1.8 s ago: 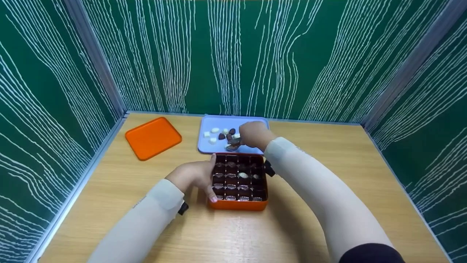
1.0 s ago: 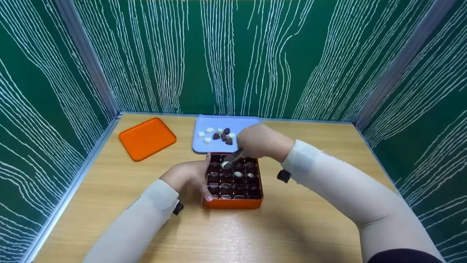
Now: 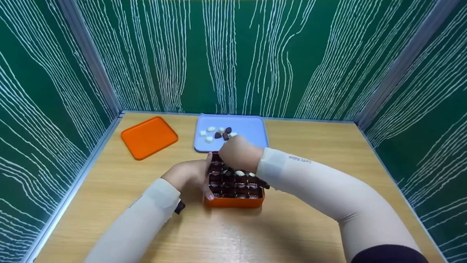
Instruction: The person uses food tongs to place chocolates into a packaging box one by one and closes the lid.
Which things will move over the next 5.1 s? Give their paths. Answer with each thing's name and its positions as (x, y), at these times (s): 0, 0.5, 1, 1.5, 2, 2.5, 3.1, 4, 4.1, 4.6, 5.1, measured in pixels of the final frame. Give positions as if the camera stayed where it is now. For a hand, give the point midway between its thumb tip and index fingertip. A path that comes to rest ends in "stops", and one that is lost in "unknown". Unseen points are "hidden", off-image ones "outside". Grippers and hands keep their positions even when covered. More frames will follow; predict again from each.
metal food tongs: (226, 170) (234, 138) (242, 131) (240, 134) (260, 140) (259, 139) (252, 136) (217, 164) (216, 166) (215, 169) (215, 172)
white oval chocolate: (233, 134) (233, 134) (233, 134) (234, 134) (255, 142) (255, 142) (246, 138) (214, 169) (214, 171) hidden hidden
right hand: (244, 159) (254, 139) (259, 132) (258, 135) (274, 138) (270, 140) (268, 135) (235, 157) (234, 156) (231, 157) (230, 158)

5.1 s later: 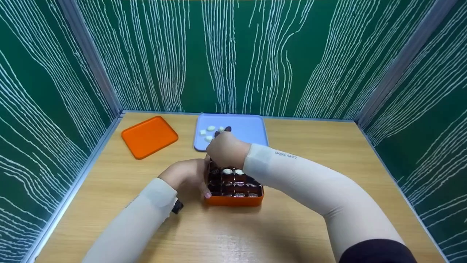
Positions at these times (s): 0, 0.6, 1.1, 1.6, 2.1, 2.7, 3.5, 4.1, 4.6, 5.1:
metal food tongs: (215, 170) (222, 154) (236, 132) (235, 137) (242, 139) (255, 141) (259, 145) (261, 175) (254, 176) (258, 170)
dark chocolate piece: (230, 140) (230, 140) (230, 140) (230, 139) (238, 141) (250, 144) (252, 150) (253, 180) (253, 182) (252, 175)
right hand: (229, 157) (237, 149) (252, 134) (251, 138) (257, 138) (268, 141) (277, 149) (279, 174) (273, 174) (274, 169)

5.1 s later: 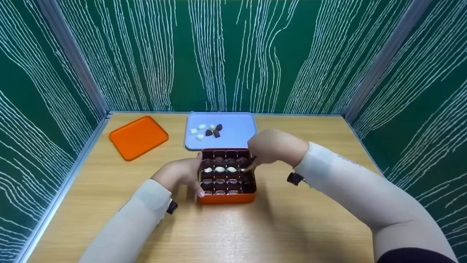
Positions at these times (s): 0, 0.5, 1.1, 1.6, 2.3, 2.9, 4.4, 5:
metal food tongs: (250, 167) (249, 169) (244, 175) (245, 143) (252, 137) (247, 135) (254, 149) (251, 170)
dark chocolate piece: (244, 172) (246, 176) (244, 179) (239, 149) (240, 138) (240, 138) (246, 155) (245, 176)
right hand: (266, 165) (266, 164) (259, 163) (259, 144) (270, 140) (255, 134) (272, 152) (267, 169)

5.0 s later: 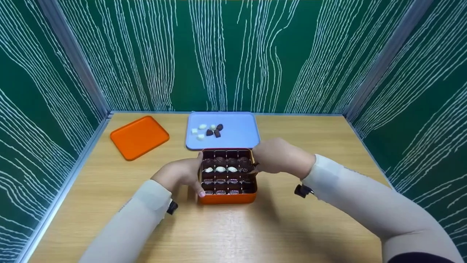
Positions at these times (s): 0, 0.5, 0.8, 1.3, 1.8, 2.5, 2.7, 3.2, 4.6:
metal food tongs: (252, 170) (245, 174) (247, 169) (248, 169) (227, 133) (225, 133) (237, 136) (247, 140) (241, 165)
dark chocolate piece: (217, 134) (217, 134) (217, 134) (217, 134) (217, 134) (221, 134) (233, 138) (243, 144) (234, 171)
right hand: (267, 169) (262, 165) (264, 165) (264, 163) (246, 136) (242, 133) (251, 136) (260, 139) (261, 162)

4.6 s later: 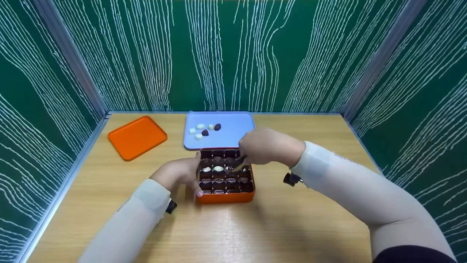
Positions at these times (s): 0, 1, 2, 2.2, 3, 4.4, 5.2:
metal food tongs: (239, 164) (229, 167) (223, 126) (222, 127) (246, 131) (244, 137) (241, 132)
dark chocolate piece: (231, 170) (231, 178) stops
dark chocolate piece: (217, 127) (217, 127) (217, 127) (218, 126) (239, 140) (241, 140) (235, 135)
right hand: (258, 160) (249, 165) (238, 130) (238, 132) (260, 134) (259, 136) (261, 132)

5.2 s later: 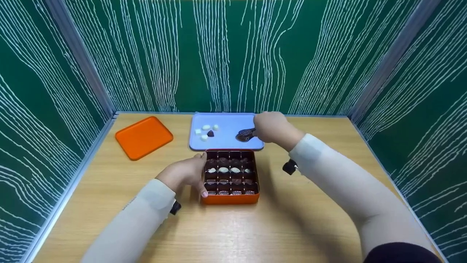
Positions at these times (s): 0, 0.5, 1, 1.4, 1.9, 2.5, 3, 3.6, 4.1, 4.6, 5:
metal food tongs: (247, 134) (232, 166) (224, 169) (221, 173) (229, 160) (220, 130) (215, 133) (244, 137) (245, 138) (243, 136) (229, 145)
dark chocolate piece: (241, 137) (224, 172) (223, 177) (224, 180) stops
dark chocolate piece: (210, 134) (210, 134) (210, 134) (210, 134) (210, 134) (210, 134) (210, 133) (239, 141) (240, 140) (238, 139) (222, 149)
right hand: (267, 133) (252, 160) (246, 165) (241, 166) (242, 159) (238, 134) (232, 136) (254, 139) (259, 137) (257, 136) (249, 148)

